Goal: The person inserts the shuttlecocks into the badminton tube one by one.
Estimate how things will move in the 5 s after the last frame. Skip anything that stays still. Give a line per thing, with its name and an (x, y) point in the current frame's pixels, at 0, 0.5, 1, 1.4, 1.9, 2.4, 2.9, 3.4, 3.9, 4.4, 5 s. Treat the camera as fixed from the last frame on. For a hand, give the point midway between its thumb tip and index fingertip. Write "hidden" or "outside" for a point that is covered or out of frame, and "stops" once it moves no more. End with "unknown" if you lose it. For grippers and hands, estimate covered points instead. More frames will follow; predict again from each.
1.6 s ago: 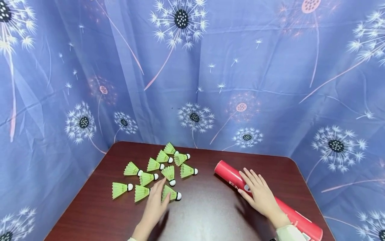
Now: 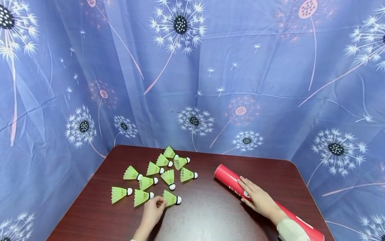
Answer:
red badminton tube: (268, 204) (268, 204) (268, 203) (267, 202) (263, 200) (258, 200) (255, 201) (254, 202) (252, 202) (250, 202) (247, 202)
green shuttlecock: (171, 199) (171, 199) (170, 199) (170, 197) (169, 192) (168, 183) (172, 172) (178, 167) (183, 168) (187, 173) (190, 174)
left hand: (168, 203) (168, 204) (168, 204) (167, 202) (166, 197) (163, 186) (165, 174) (172, 169) (176, 171) (182, 172) (187, 175)
right hand: (243, 190) (241, 191) (241, 191) (240, 189) (235, 190) (232, 192) (229, 193) (228, 194) unknown

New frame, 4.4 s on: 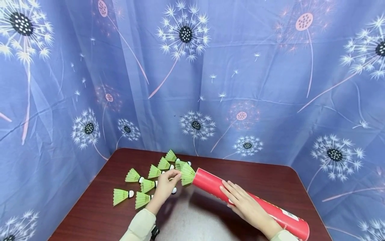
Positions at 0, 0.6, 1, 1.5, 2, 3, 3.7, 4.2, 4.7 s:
left hand: (184, 174) (189, 177) (189, 179) (189, 181) (191, 183) (187, 183) (169, 173) (168, 178) (168, 183)

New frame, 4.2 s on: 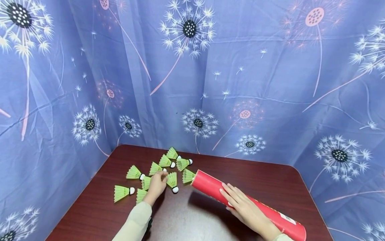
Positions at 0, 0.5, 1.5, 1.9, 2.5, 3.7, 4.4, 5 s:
green shuttlecock: (172, 181) (174, 184) (174, 178) (175, 177) (183, 178) (188, 183) (190, 186) (190, 186)
left hand: (169, 176) (169, 181) (166, 177) (169, 175) (176, 176) (187, 182) (191, 186) (189, 185)

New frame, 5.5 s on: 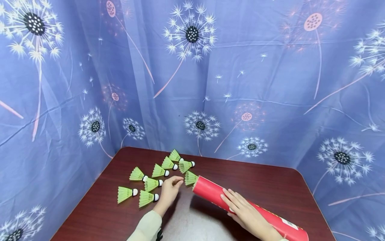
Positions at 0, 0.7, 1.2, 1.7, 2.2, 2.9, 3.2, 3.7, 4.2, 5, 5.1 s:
left hand: (185, 180) (191, 179) (190, 180) (186, 180) (184, 179) (180, 176) (182, 178) (187, 181) (191, 185) (194, 187) (194, 187)

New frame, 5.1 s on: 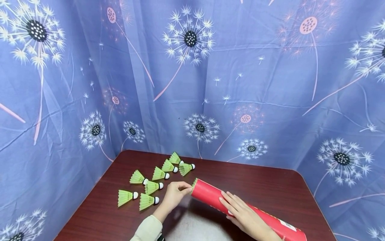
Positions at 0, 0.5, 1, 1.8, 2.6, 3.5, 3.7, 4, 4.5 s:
green shuttlecock: (149, 202) (149, 202) (149, 202) (149, 202) (150, 202) (158, 194) (160, 191) (165, 187) (175, 183)
left hand: (194, 189) (195, 190) (174, 185) (141, 200) (143, 204) (151, 196) (154, 193) (159, 188) (168, 184)

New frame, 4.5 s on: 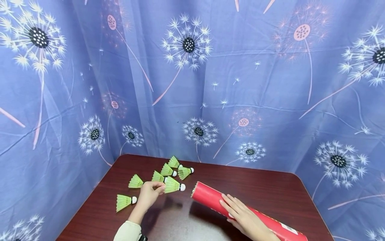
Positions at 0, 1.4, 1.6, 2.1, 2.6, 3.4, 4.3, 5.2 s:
green shuttlecock: (174, 186) (188, 189) (188, 189) (189, 191) (188, 193) (187, 194) hidden hidden
left hand: (167, 187) (184, 190) (185, 191) (186, 192) (189, 194) (190, 195) (170, 191) (120, 198)

